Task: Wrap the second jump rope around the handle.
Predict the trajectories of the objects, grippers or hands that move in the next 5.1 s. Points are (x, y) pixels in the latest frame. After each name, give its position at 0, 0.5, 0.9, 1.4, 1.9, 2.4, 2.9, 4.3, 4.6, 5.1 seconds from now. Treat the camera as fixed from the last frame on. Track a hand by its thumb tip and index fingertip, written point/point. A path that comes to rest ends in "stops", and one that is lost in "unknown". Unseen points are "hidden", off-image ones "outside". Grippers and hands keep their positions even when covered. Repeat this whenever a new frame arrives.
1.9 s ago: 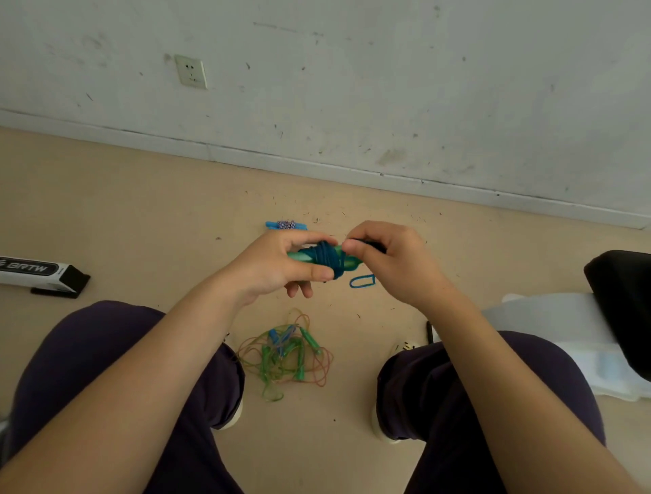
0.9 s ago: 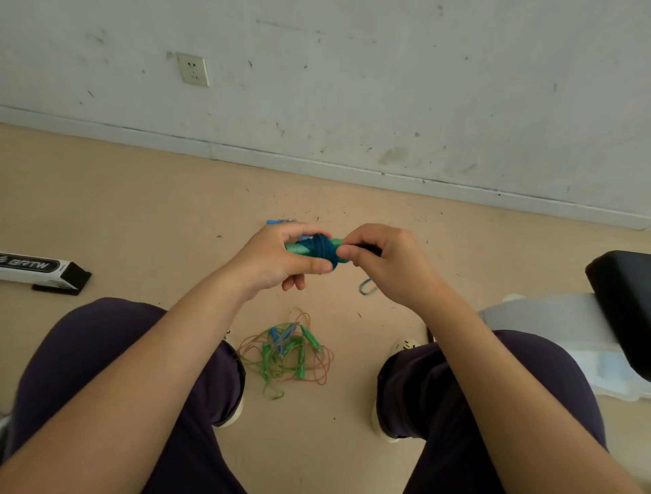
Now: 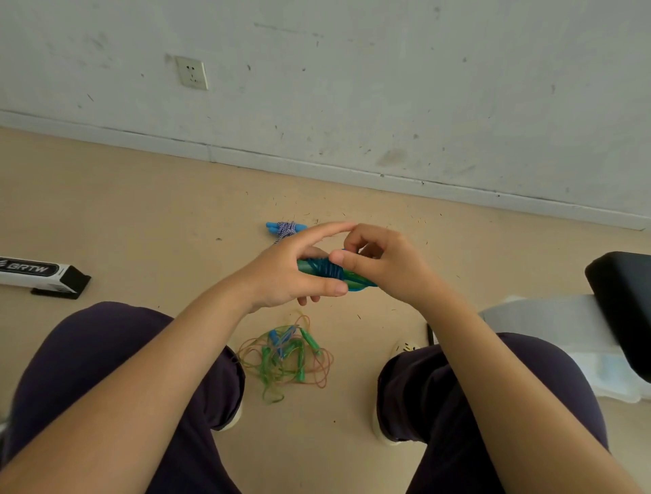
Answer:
jump rope with green handles and blue cord: (331, 270) (301, 214) (295, 217) (294, 221) (335, 278) (331, 274) (326, 265) (316, 266) stops
left hand: (345, 288)/(354, 224) (310, 226)/(305, 201) (303, 222)/(293, 202) (300, 227)/(293, 202) (338, 296)/(346, 267) (344, 289)/(346, 261) (339, 259)/(339, 245) (332, 256)/(324, 253) (331, 259)/(325, 254) (333, 247)/(326, 244)
right hand: (330, 254)/(348, 259) (334, 257)/(330, 253) (336, 249)/(337, 273) (333, 249)/(347, 275) (350, 241)/(351, 256) (340, 243)/(336, 259) (339, 242)/(344, 253) (350, 263)/(352, 259) (347, 267)/(349, 257) (342, 248)/(352, 249)

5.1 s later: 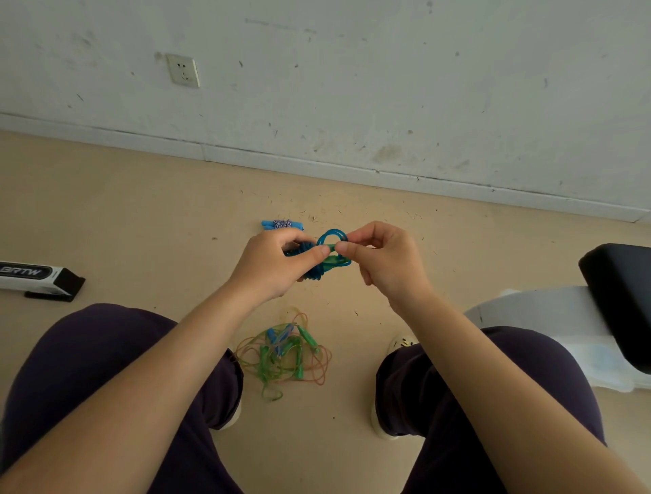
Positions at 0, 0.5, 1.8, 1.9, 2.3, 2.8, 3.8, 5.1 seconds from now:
left hand: (329, 244)/(321, 240) (324, 245)/(318, 245) (325, 245)/(320, 243) (326, 245)/(319, 241) (329, 247)/(327, 238) (324, 240)/(322, 237) (332, 245)/(334, 246) (335, 266)/(319, 268)
right hand: (338, 244)/(348, 245) (336, 252)/(338, 247) (335, 250)/(344, 249) (333, 249)/(346, 243) (333, 257)/(335, 255) (347, 244)/(351, 248) (342, 237)/(337, 252) (350, 222)/(377, 240)

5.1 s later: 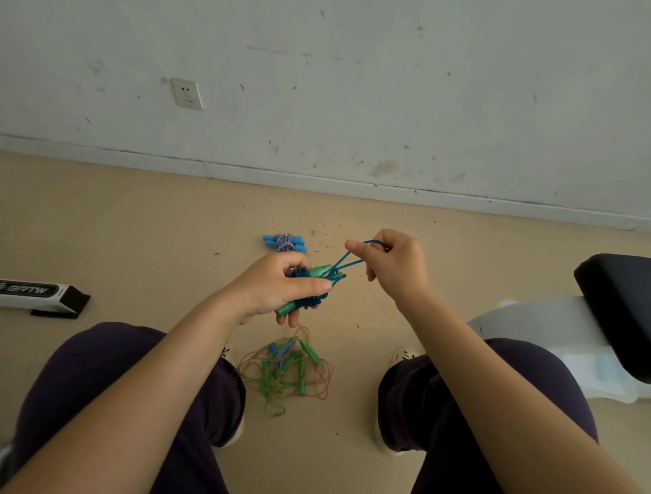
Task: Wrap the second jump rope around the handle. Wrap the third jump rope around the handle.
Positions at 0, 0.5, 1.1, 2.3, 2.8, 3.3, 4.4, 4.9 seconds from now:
jump rope with green handles and blue cord: (308, 285) (298, 234) (306, 260) stops
jump rope with blue handles and yellow cord: (281, 350) (281, 350) (281, 350) (319, 287) (294, 279) (308, 306) (313, 303) (308, 314)
tangle of green-handled jump ropes with green and pink cords: (288, 374) (288, 374) (288, 374) (329, 287) (320, 272) (324, 290) (309, 335) (298, 341)
left hand: (333, 282)/(318, 284) (301, 230)/(290, 227) (290, 277)/(275, 274) (326, 250)/(320, 249) (340, 210)/(307, 189) (329, 217)/(326, 218) (329, 242)/(315, 257) (362, 264)/(359, 248)
right hand: (347, 239)/(373, 256) (344, 223)/(343, 227) (307, 267)/(320, 266) (328, 248)/(328, 244) (349, 215)/(347, 206) (357, 218)/(353, 216) (381, 199)/(383, 204) (346, 219)/(343, 227)

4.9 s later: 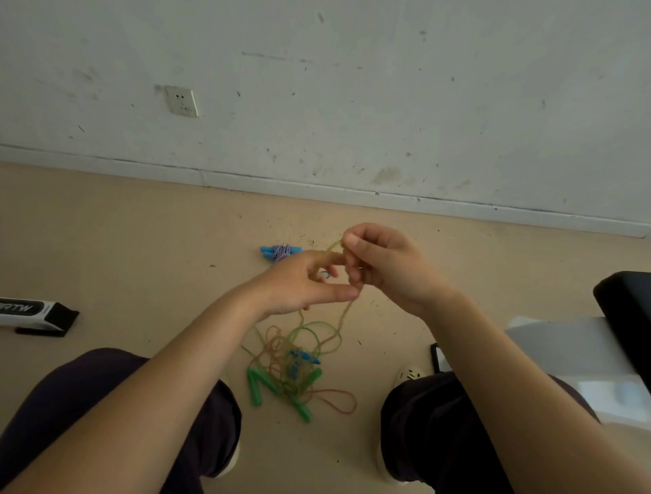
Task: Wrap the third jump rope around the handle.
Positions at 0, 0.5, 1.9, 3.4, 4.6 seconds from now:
jump rope with blue handles and yellow cord: (303, 351) (305, 354) (273, 335) (275, 291) (297, 289)
left hand: (363, 293)/(360, 273) (315, 258)/(290, 279) (330, 274)/(333, 289) (310, 278)/(306, 281) (326, 279)/(323, 283)
right hand: (346, 241)/(343, 251) (348, 246)/(360, 251) (308, 293)/(341, 214) (351, 251)/(349, 259) (322, 278)/(322, 271)

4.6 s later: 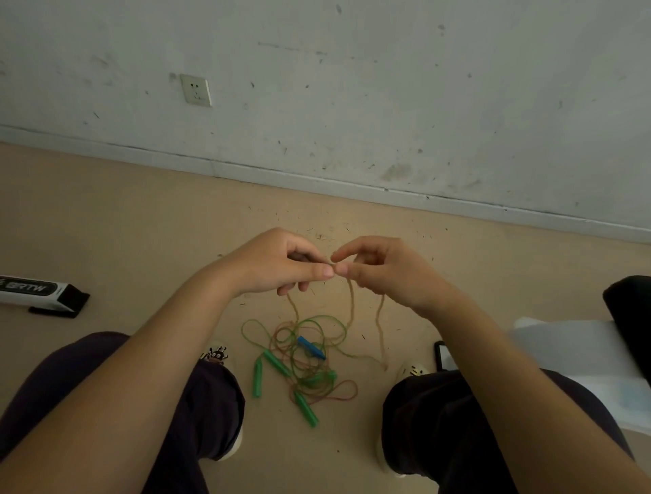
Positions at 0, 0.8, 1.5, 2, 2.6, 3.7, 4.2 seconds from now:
jump rope with blue handles and yellow cord: (310, 277) (290, 239) (301, 230) (311, 235) (322, 249) (312, 238) (323, 241)
left hand: (338, 269)/(335, 273) (315, 250)/(303, 258) (319, 241)/(308, 250) (322, 249)/(319, 261) (333, 258)/(337, 262) (325, 251)/(320, 261) (335, 255)/(331, 262)
right hand: (334, 267)/(334, 261) (363, 247)/(363, 252) (363, 241)/(372, 241) (366, 237)/(375, 226) (358, 241)/(355, 247) (350, 250)/(358, 250) (335, 264)/(348, 259)

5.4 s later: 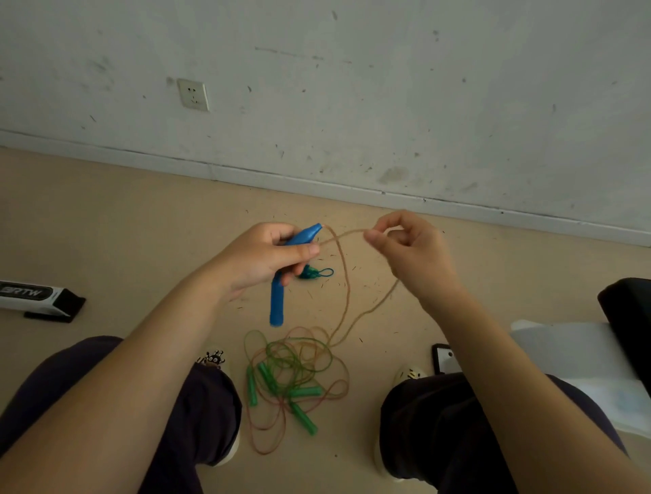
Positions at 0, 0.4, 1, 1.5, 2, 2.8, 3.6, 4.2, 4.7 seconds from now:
jump rope with blue handles and yellow cord: (297, 242) (301, 263) (314, 273) (327, 274) (294, 216) (328, 280) (341, 264) (341, 267) (337, 231)
left hand: (319, 249)/(313, 260) (331, 257)/(325, 264) (339, 279)/(342, 274) (339, 287)/(337, 291) (309, 228)/(306, 232) (342, 272)/(343, 278) (335, 256)/(338, 266) (339, 259)/(345, 280) (329, 236)/(345, 218)
right hand: (366, 231)/(374, 237) (339, 256)/(345, 256) (343, 253)/(341, 245) (353, 249)/(352, 252) (356, 253)/(359, 252) (343, 254)/(340, 254) (335, 272)/(330, 239) (341, 277)/(337, 256) (337, 260)/(326, 247)

